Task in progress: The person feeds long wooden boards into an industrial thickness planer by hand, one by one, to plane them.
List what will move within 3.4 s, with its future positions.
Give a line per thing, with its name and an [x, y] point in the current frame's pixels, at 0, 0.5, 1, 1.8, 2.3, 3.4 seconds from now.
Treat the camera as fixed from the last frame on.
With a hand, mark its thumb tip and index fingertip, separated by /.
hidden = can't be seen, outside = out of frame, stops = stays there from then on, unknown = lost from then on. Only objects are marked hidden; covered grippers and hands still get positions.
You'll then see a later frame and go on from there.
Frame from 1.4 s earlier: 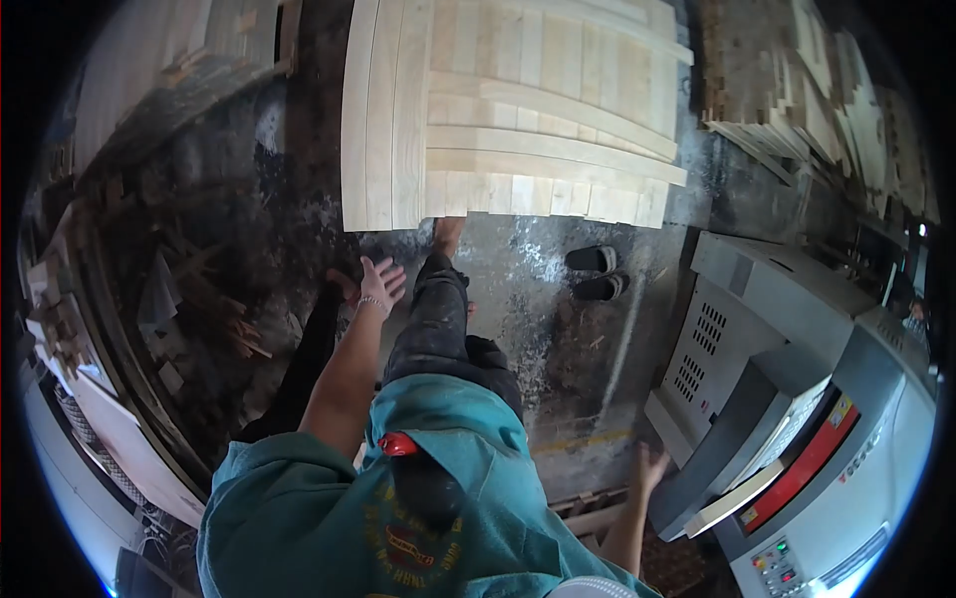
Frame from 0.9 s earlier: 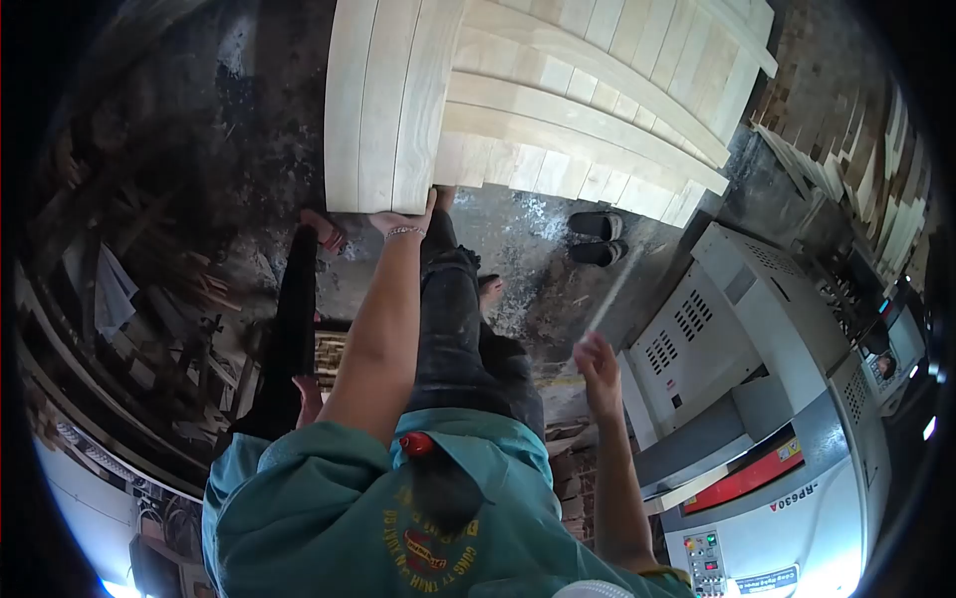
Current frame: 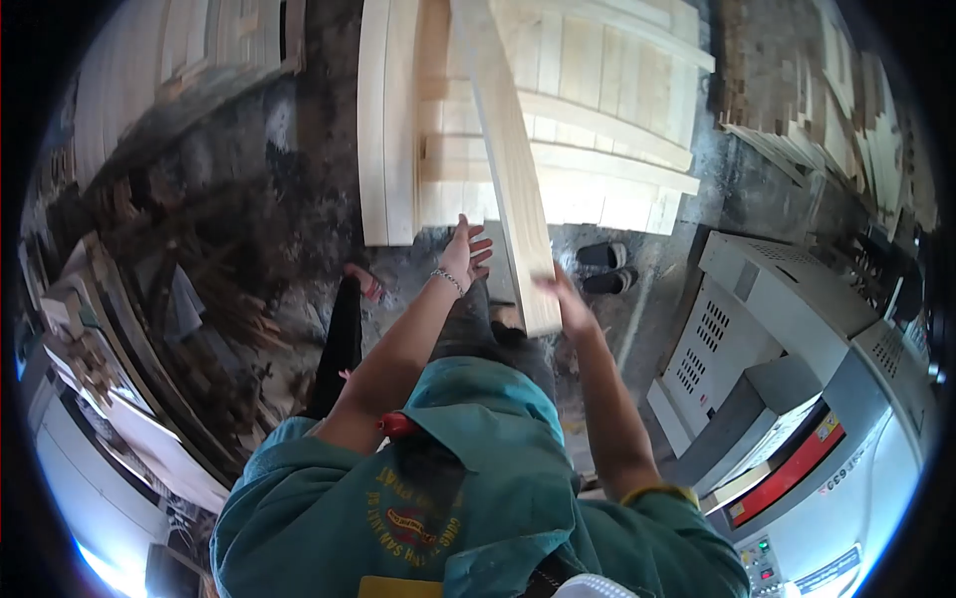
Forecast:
long curved pale wooden board: [508, 149] [599, 316] [671, 426] [661, 528] [685, 524] [682, 525]
left hand: [462, 214]/[485, 229] [525, 234]/[541, 230] [676, 386]/[683, 378] [646, 509]/[637, 523] [672, 509]/[662, 521] [694, 498]/[669, 510]
right hand: [540, 284]/[538, 253] [597, 458]/[615, 419] [596, 510]/[594, 493] [514, 565]/[524, 544] [543, 568]/[545, 548] [567, 558]/[574, 541]

